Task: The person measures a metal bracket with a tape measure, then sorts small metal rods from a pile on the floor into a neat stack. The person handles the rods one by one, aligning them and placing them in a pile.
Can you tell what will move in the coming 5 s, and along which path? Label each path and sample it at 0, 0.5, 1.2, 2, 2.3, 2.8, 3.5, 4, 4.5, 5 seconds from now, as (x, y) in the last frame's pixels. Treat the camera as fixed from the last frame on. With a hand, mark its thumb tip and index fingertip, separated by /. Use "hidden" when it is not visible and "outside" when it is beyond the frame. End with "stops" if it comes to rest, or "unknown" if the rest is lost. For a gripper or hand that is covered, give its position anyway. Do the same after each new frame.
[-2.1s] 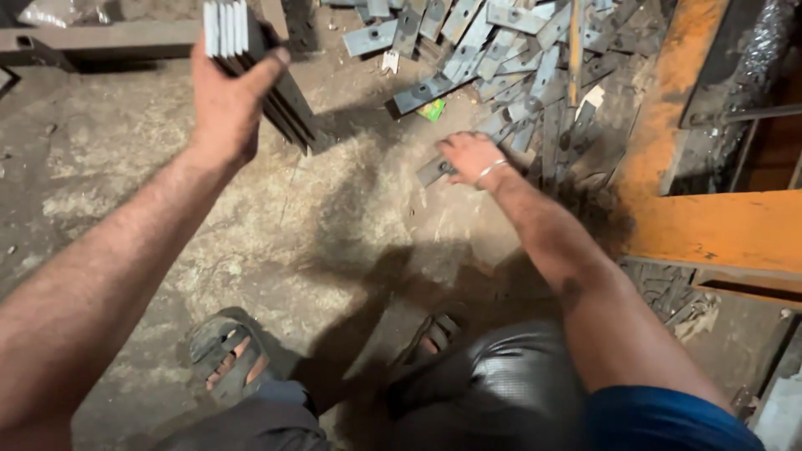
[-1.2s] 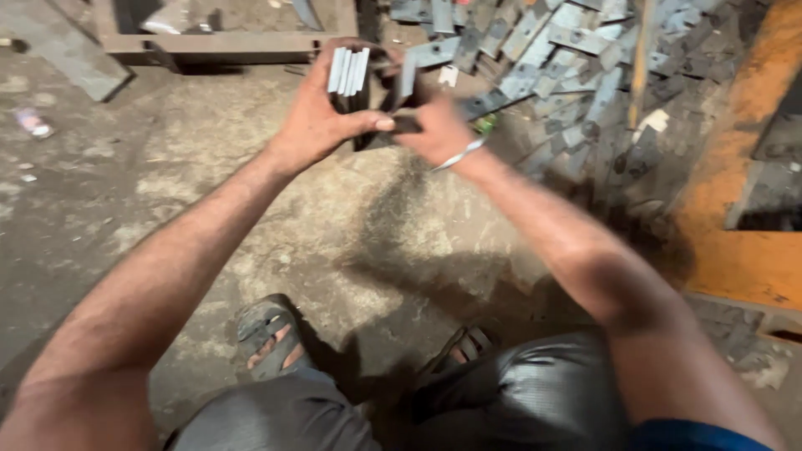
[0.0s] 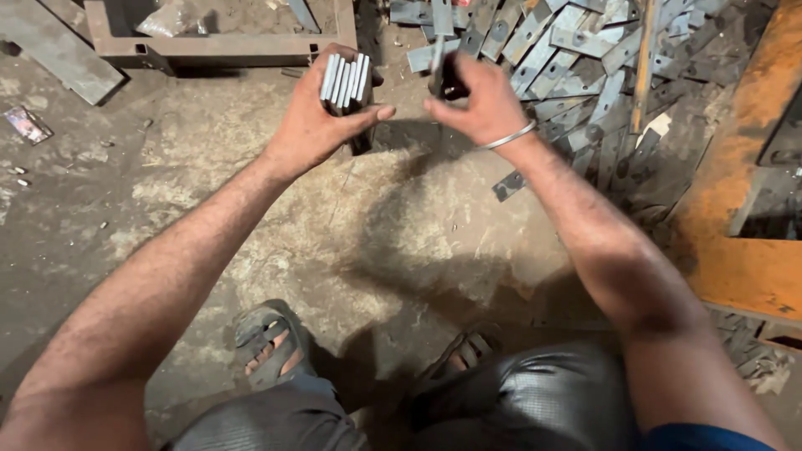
bundle of grey metal strips: (346, 90) (357, 91) (352, 92) (364, 92) (360, 102) (358, 88) (364, 94) (365, 102) (359, 97) (361, 96)
flat grey metal strip with holes: (439, 70) (373, 92) hidden hidden hidden hidden hidden hidden hidden hidden
flat grey metal strip with holes: hidden (623, 94) (609, 105) (429, 73) (393, 101) hidden hidden hidden hidden hidden
flat grey metal strip with holes: (521, 177) (521, 177) (521, 177) (521, 177) (521, 177) (545, 162) (490, 73) (401, 106) hidden hidden
flat grey metal strip with holes: hidden hidden hidden hidden hidden hidden hidden hidden (600, 115) (581, 106)
left hand: (389, 114)/(364, 72) (393, 133)/(377, 68) (384, 124)/(362, 72) (399, 134)/(374, 61) (395, 131)/(371, 77) (395, 121)/(373, 66) (399, 123)/(377, 70) (398, 138)/(378, 80) stops
right hand: (431, 110)/(440, 86) (373, 154)/(389, 90) (584, 137)/(579, 131) (406, 96)/(424, 49) (380, 151)/(393, 99) (543, 181)/(528, 156) (463, 84)/(474, 43) (387, 151)/(397, 103) (570, 141)/(614, 131) (544, 159)/(535, 117)

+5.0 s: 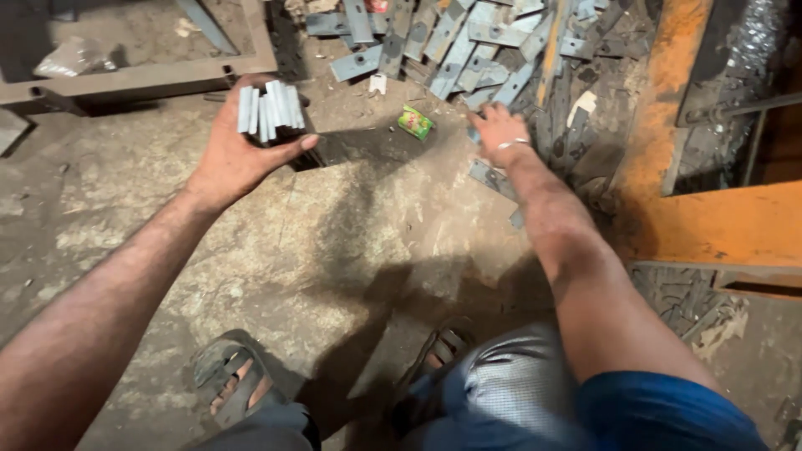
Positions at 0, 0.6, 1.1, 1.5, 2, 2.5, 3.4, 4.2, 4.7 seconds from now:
bundle of grey metal strips: (272, 115) (242, 121) (268, 119) (277, 118) (269, 94) (250, 88) (270, 125) (270, 109) (139, 158)
flat grey metal strip with holes: (504, 98) (408, 68) (326, 118) hidden hidden hidden hidden hidden hidden
flat grey metal strip with holes: hidden hidden hidden hidden (462, 67) (396, 102) (333, 100) hidden hidden
left hand: (316, 148)/(280, 89) (319, 141)/(286, 85) (319, 150)/(281, 73) (305, 138)/(279, 89) (307, 139)/(275, 87) (307, 134)/(276, 85) (322, 151)/(283, 84) (328, 143)/(262, 79) (235, 151)/(222, 137)
right hand: (480, 152)/(465, 114) (408, 90)/(423, 53) (322, 159)/(317, 104) (317, 172)/(320, 99) (459, 85)/(443, 63) (410, 103)/(392, 88) (305, 159)/(313, 119) (306, 146)/(307, 120) (247, 172)/(237, 134)

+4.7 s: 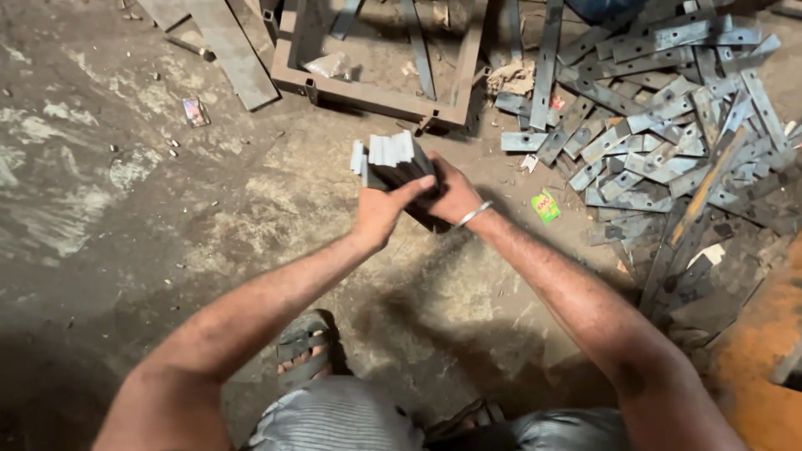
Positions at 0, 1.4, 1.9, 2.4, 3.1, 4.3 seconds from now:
bundle of grey metal strips: (399, 173) (342, 147) (339, 145) (327, 129) (341, 146) (341, 146)
left hand: (428, 183)/(416, 166) (323, 159)/(306, 183) (303, 160)/(300, 115) (302, 156)/(276, 90) (465, 209)/(453, 171) (531, 187)/(521, 171)
right hand: (411, 196)/(418, 165) (344, 171)/(329, 120) (368, 183)/(377, 137) (361, 170)/(369, 117) (556, 187)/(575, 160) (609, 188)/(573, 203)

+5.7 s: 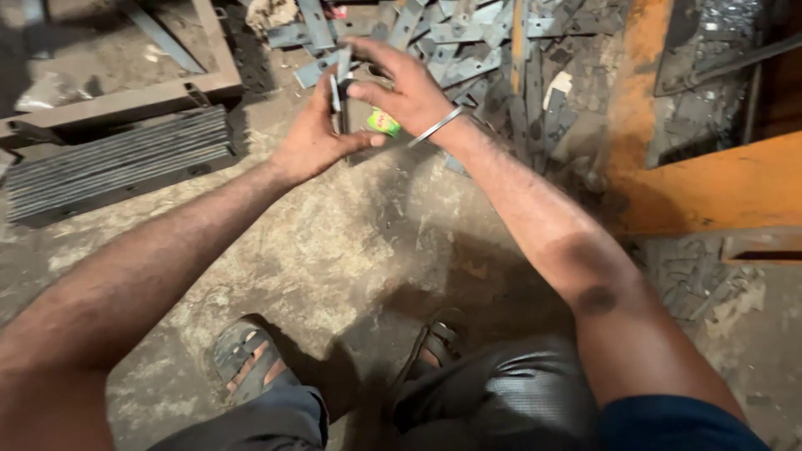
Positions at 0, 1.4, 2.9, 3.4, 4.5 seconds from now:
bundle of grey metal strips: (337, 105) (300, 81) (296, 92) (291, 105) (275, 109)
flat grey metal strip with holes: hidden hidden (464, 169) (349, 79) hidden
flat grey metal strip with holes: hidden hidden hidden (442, 126) (379, 131)
left hand: (381, 141)/(344, 60) (332, 81)/(318, 75) (329, 80)/(303, 80) (335, 107)/(307, 89) (318, 106)/(290, 102)
right hand: (352, 94)/(346, 39) (414, 72)/(418, 22) (462, 189)/(460, 159) (336, 103)/(341, 58) (398, 153)/(398, 121)

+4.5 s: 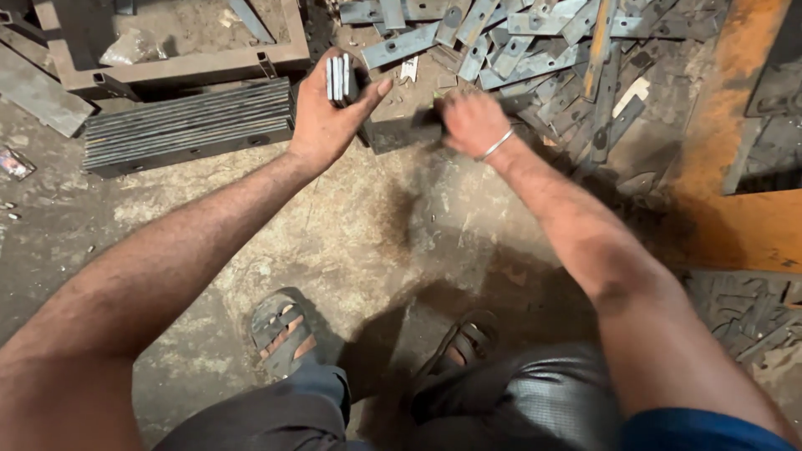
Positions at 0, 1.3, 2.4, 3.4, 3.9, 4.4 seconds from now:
bundle of grey metal strips: (342, 85) (344, 103) (336, 109) (364, 89) (375, 109) (374, 98)
orange-stained metal strip: (599, 50) (595, 39) (617, 33) (396, 89) hidden hidden
flat grey metal strip with holes: hidden hidden hidden hidden (612, 81) (567, 97)
left hand: (386, 86)/(358, 80) (390, 110)/(364, 94) (380, 114)/(357, 99) (409, 128)/(372, 46) (407, 124)/(391, 93) (403, 111)/(390, 82)
right hand: (449, 143)/(455, 110) (571, 83)/(605, 76) (555, 79)/(554, 66) (390, 135)/(392, 105) (572, 119)/(596, 105) (515, 129)/(561, 110)

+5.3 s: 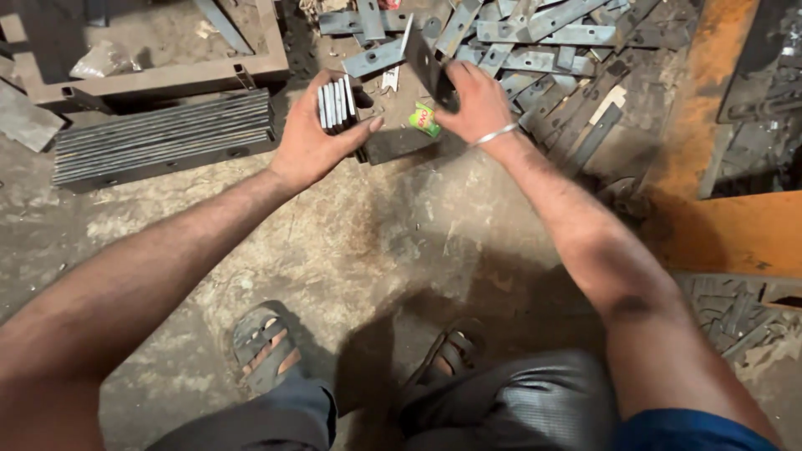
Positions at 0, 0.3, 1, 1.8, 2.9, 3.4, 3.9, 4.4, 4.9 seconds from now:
bundle of grey metal strips: (338, 109) (356, 112) (345, 110) (360, 110) (358, 105) (357, 105) (368, 106) (372, 108) (195, 163)
flat grey metal strip with holes: (426, 63) (372, 122) hidden hidden hidden hidden hidden hidden hidden
flat grey metal strip with holes: (594, 138) (594, 138) (584, 156) (510, 51) hidden hidden hidden hidden hidden
flat grey metal strip with holes: hidden hidden (595, 109) (595, 109) (572, 134) (472, 47) (383, 84) hidden hidden
left hand: (377, 125)/(355, 87) (398, 151)/(365, 73) (383, 123)/(361, 101) (393, 128)/(372, 91) (393, 130)/(375, 97) (390, 127)/(366, 83) (401, 142)/(374, 66) (384, 130)/(352, 80) (154, 138)/(156, 140)
right hand: (437, 112)/(446, 73) (373, 158)/(368, 121) (576, 187)/(558, 171) (479, 82)/(495, 36) (546, 167)/(542, 160) (454, 88)/(470, 47) (381, 133)/(377, 102) (358, 167)/(375, 130) (280, 181)/(260, 138)

